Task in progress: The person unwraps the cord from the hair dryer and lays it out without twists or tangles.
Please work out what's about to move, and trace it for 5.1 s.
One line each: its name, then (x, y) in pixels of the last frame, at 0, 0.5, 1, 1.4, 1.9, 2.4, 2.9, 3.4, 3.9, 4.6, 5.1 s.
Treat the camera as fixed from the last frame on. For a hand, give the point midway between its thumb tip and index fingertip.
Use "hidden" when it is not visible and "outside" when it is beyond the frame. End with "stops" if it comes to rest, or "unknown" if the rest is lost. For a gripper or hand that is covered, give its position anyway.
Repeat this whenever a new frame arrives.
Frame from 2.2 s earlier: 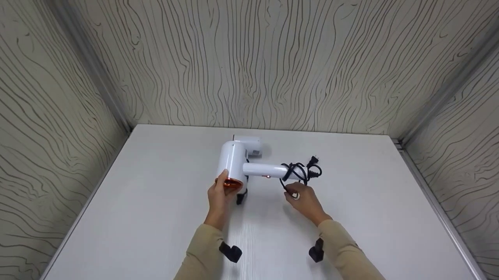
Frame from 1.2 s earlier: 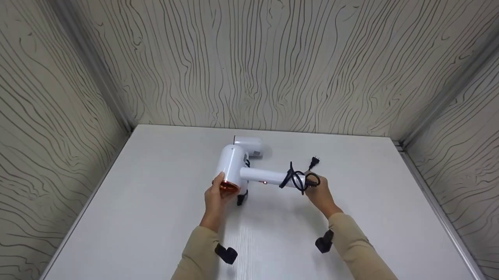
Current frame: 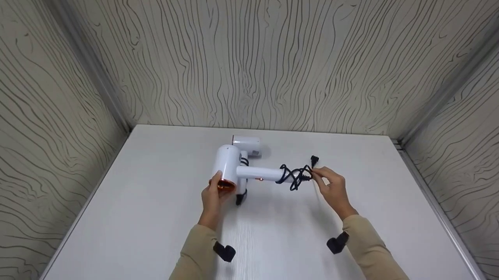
black power cord with plug: (299, 175) (297, 175) (297, 179) (297, 189) (302, 191) (311, 190) (314, 189) (313, 196) (311, 198) (307, 197) (307, 197)
right hand: (317, 179) (318, 183) (318, 189) (316, 198) (323, 203) (330, 207) (332, 210) (330, 211) (328, 207) (324, 197) (316, 194)

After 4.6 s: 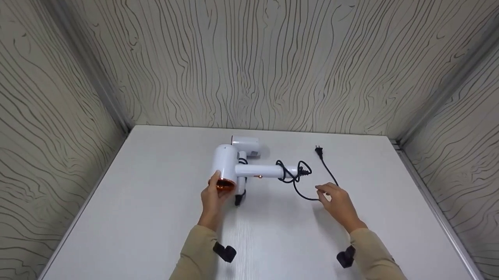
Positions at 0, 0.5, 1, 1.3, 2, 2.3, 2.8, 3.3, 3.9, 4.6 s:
black power cord with plug: (306, 198) (306, 198) (297, 188) (297, 190) (298, 189) (301, 186) (304, 180) (304, 177) (304, 173) (308, 176)
right hand: (323, 198) (314, 194) (303, 197) (301, 199) (303, 198) (305, 196) (309, 191) (314, 183) (317, 180) (320, 186)

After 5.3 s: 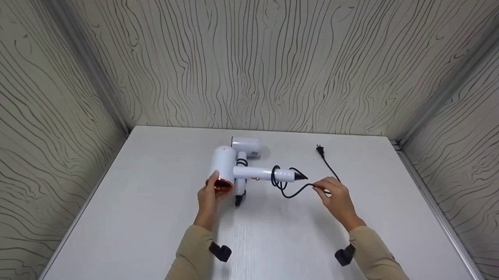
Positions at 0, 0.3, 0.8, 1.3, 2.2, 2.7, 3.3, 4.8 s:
black power cord with plug: (309, 184) (312, 188) (315, 194) (317, 203) (321, 206) (321, 207) (320, 205) (307, 189)
right hand: (320, 194) (320, 198) (323, 204) (322, 210) (327, 213) (327, 215) (325, 212) (309, 195)

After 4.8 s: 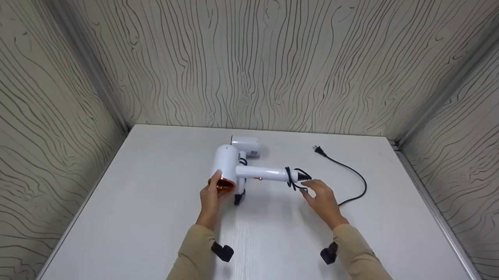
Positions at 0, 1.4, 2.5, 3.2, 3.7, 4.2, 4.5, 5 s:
black power cord with plug: (306, 188) (311, 186) (314, 180) (314, 181) (311, 186) (310, 195) (310, 197) (315, 204)
right hand: (308, 194) (307, 193) (314, 186) (315, 188) (313, 193) (309, 200) (311, 203) (319, 210)

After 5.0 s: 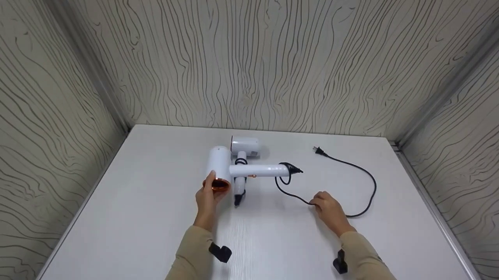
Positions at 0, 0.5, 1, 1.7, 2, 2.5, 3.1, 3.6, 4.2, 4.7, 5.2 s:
black power cord with plug: (315, 205) (319, 208) (319, 206) (317, 203) (324, 204) (324, 204) (330, 205) (331, 205) (337, 206) (342, 207) (345, 208)
right hand: (319, 211) (324, 214) (323, 213) (315, 208) (310, 204) (298, 201) (293, 200) (295, 198) (300, 193) (306, 188) (309, 185)

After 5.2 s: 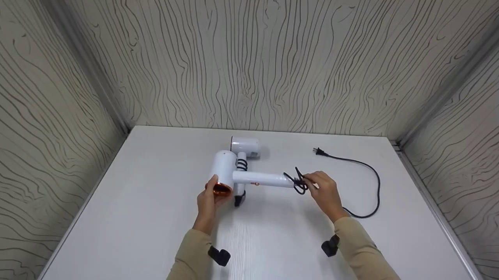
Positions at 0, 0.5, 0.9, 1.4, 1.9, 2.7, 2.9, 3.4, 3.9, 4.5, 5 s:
white hair dryer with orange nozzle: (235, 176) (234, 174) (229, 173) (226, 171) (226, 171) (229, 171) (228, 171) (228, 171) (231, 171) stops
right hand: (310, 186) (313, 184) (316, 186) (310, 195) (311, 208) (314, 211) (313, 211) (309, 206) (305, 196) (307, 186) (303, 185)

